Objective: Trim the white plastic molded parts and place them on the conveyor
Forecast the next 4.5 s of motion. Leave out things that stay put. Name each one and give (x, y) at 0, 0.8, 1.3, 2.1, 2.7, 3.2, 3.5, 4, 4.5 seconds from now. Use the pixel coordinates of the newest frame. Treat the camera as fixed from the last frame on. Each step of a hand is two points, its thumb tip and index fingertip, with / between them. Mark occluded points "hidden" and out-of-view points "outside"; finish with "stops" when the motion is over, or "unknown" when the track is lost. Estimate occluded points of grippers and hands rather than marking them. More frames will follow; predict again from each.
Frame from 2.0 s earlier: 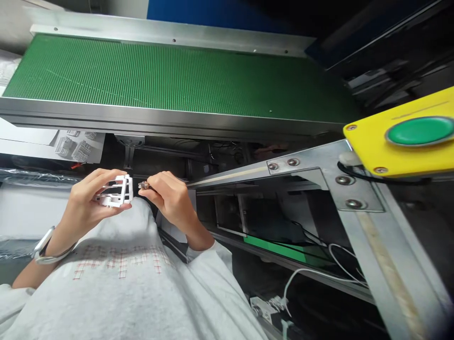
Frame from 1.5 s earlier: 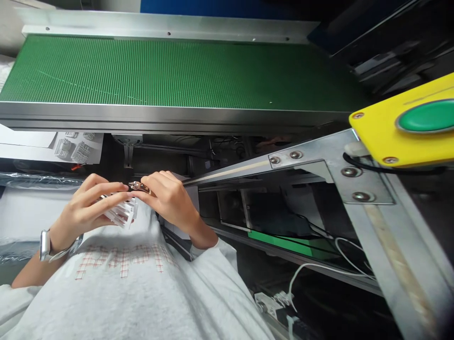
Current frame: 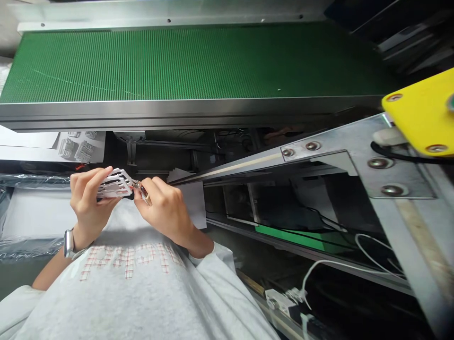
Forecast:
white plastic molded parts: (115, 184) (123, 183) (125, 183) (122, 183) (117, 183) (113, 183) (111, 184) (111, 184) (116, 190)
small metal nippers with beige handles: (142, 191) (147, 190) (149, 188) (150, 197) (144, 196) (140, 194) (138, 193) (141, 192) (148, 184)
left hand: (124, 185)/(112, 166) (131, 185)/(120, 167) (131, 185)/(122, 167) (131, 182)/(119, 168) (124, 181)/(113, 169) (124, 182)/(109, 170) (122, 183)/(107, 170) (122, 183)/(105, 169) (135, 195)/(116, 175)
right hand: (135, 188)/(139, 192) (141, 188)/(144, 192) (147, 185)/(146, 191) (143, 193)/(146, 198) (136, 193)/(141, 199) (137, 191)/(138, 198) (131, 193)/(135, 199) (135, 191)/(137, 202) (121, 193)/(141, 196)

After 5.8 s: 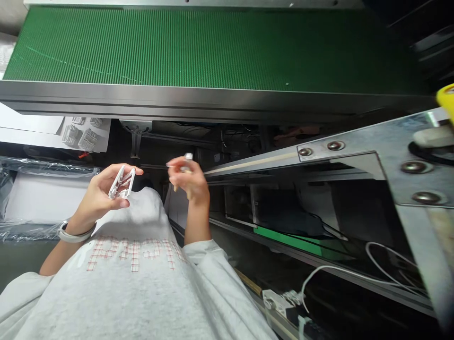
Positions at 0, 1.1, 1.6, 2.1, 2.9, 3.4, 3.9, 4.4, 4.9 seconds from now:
white plastic molded parts: (123, 183) (131, 187) (130, 187) (135, 191) (126, 183) (120, 180) (120, 179) (114, 179) (49, 138)
small metal nippers with beige handles: (183, 167) (155, 193) (156, 190) (162, 194) (143, 188) (137, 187) (136, 185) (130, 185) (147, 190)
left hand: (131, 202)/(133, 173) (143, 212)/(139, 173) (149, 198)/(144, 169) (152, 206)/(147, 175) (141, 207)/(136, 170) (125, 196)/(121, 175) (127, 195)/(124, 176) (121, 189)/(117, 176) (54, 137)/(48, 138)
right hand: (163, 172)/(159, 167) (126, 211)/(132, 171) (135, 189)/(134, 171) (145, 189)/(139, 178) (119, 202)/(120, 171) (115, 191)/(111, 170) (114, 188)/(112, 170) (108, 186)/(107, 166) (133, 184)/(138, 180)

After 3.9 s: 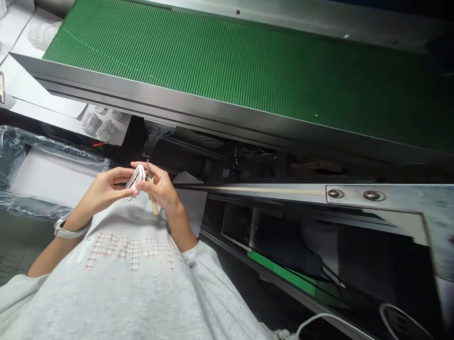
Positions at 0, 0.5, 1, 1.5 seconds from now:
white plastic molded parts: (136, 178) (129, 176) (70, 120) (80, 123)
small metal nippers with beige handles: (151, 187) (144, 185) (155, 191) (163, 193)
left hand: (141, 195)/(139, 174) (135, 187)/(131, 172) (75, 120)/(69, 120) (84, 122)/(77, 122)
right hand: (131, 186)/(130, 166) (124, 182)/(124, 161) (143, 182)/(147, 178) (153, 184)/(157, 184)

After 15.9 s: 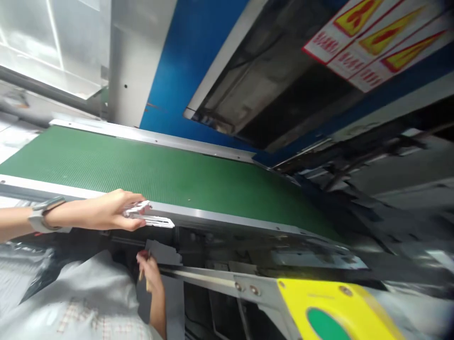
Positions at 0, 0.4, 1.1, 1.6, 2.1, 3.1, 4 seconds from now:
small metal nippers with beige handles: (143, 265) (114, 257) (80, 285) (93, 288) (86, 292) (87, 285) (97, 280)
white plastic molded parts: (148, 215) (83, 251) (40, 283) (57, 289) (56, 286) (62, 279) (65, 278)
left hand: (145, 222)/(143, 216) (70, 266)/(90, 249) (62, 282)/(67, 262) (72, 284)/(79, 266) (67, 287)/(75, 263) (74, 278)/(81, 257) (76, 298)/(74, 263)
right hand: (136, 242)/(135, 246) (103, 242)/(111, 238) (64, 272)/(71, 263) (62, 285)/(63, 287) (65, 289)/(65, 299) (69, 283)/(67, 290) (75, 279)/(82, 280)

